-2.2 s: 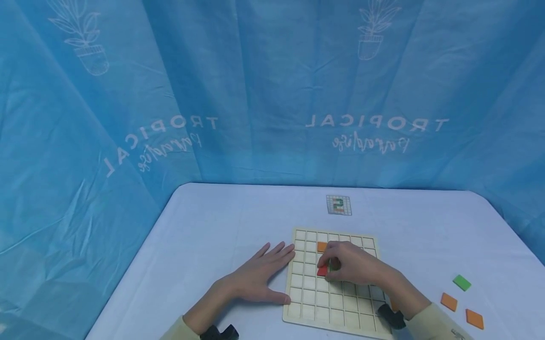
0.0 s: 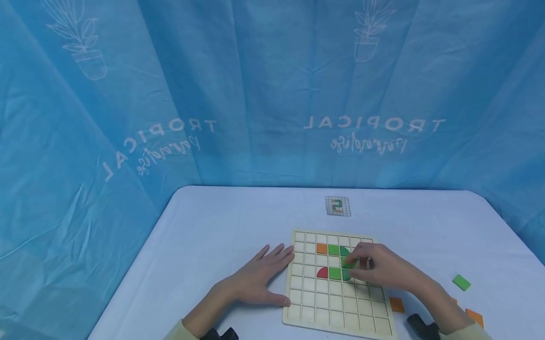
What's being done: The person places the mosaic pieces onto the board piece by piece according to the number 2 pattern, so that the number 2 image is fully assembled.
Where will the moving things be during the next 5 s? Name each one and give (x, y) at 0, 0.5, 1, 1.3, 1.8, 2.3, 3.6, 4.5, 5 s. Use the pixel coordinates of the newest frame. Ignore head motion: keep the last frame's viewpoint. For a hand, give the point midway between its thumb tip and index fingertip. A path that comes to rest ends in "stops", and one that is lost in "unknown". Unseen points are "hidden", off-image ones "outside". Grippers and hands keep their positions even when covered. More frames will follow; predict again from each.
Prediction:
orange square tile: (397, 304) (397, 304) (397, 304) (397, 304) (397, 304) (396, 304) (389, 292) (367, 284) (351, 283)
right hand: (340, 269) (353, 272) (366, 276) (375, 281) (382, 291) (383, 299) (378, 290) (356, 284) (341, 283)

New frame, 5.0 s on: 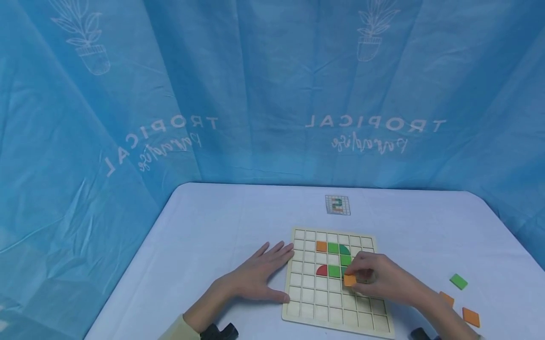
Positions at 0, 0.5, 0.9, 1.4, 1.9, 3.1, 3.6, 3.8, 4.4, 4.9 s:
orange square tile: (350, 280) (336, 279) (328, 282) (323, 282) stops
right hand: (340, 281) (327, 281) (319, 283) (313, 283) (317, 279) (366, 281) (379, 280) (387, 281) (412, 283) (426, 287)

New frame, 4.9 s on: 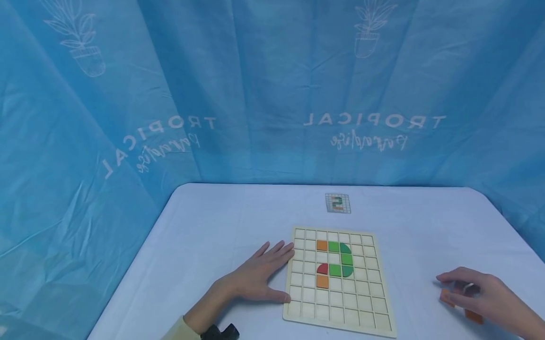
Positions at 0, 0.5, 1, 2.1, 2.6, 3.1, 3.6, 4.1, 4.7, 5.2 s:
green square tile: (461, 278) (461, 278) (461, 278) (461, 278) (461, 278) (461, 278) (460, 279) (456, 280) (441, 276) (428, 274)
right hand: (428, 285) (434, 288) (433, 288) (450, 281) (455, 279) (452, 276) (452, 283) (447, 282) (430, 276) (419, 275)

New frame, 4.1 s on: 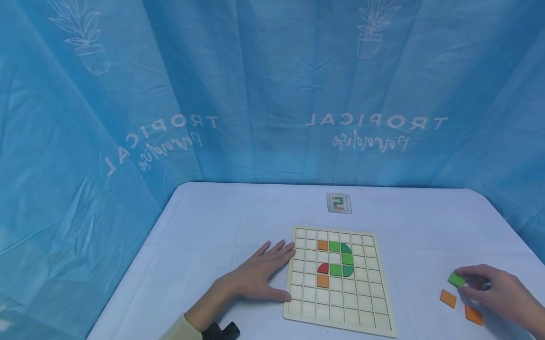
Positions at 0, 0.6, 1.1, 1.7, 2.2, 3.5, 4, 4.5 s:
green square tile: (456, 280) (441, 277) (429, 274) (417, 273) (405, 274) (364, 274) (349, 277) (333, 287)
right hand: (447, 283) (430, 276) (419, 276) (407, 274) (396, 274) (355, 273) (340, 277) (324, 286)

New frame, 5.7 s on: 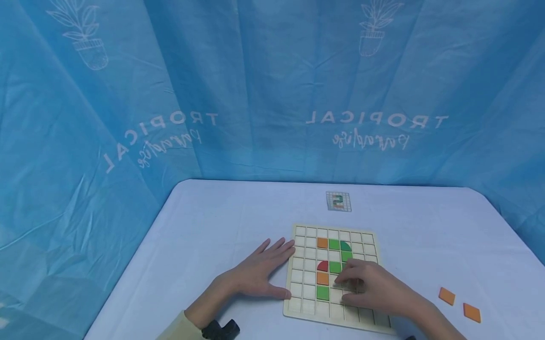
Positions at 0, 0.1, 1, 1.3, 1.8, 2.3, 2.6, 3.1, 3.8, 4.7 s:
orange square tile: (446, 296) (446, 296) (446, 296) (446, 296) (446, 296) (446, 297) (447, 297) (438, 294) (417, 290) (380, 286)
right hand: (331, 291) (336, 289) (395, 287) (412, 287) (432, 291) (433, 298) (433, 297) (424, 293) (403, 288) (369, 283)

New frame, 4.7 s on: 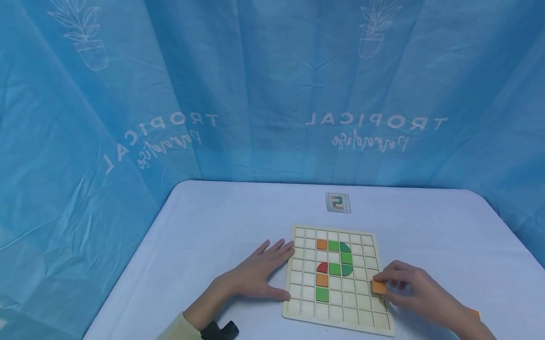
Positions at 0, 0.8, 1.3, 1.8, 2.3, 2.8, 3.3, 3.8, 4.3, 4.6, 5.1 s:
orange square tile: (379, 287) (353, 288) (340, 293) (338, 297) stops
right hand: (368, 284) (342, 287) (330, 292) (328, 297) (328, 297) (333, 298) (350, 295) (373, 295) (397, 292) (413, 291) (429, 296)

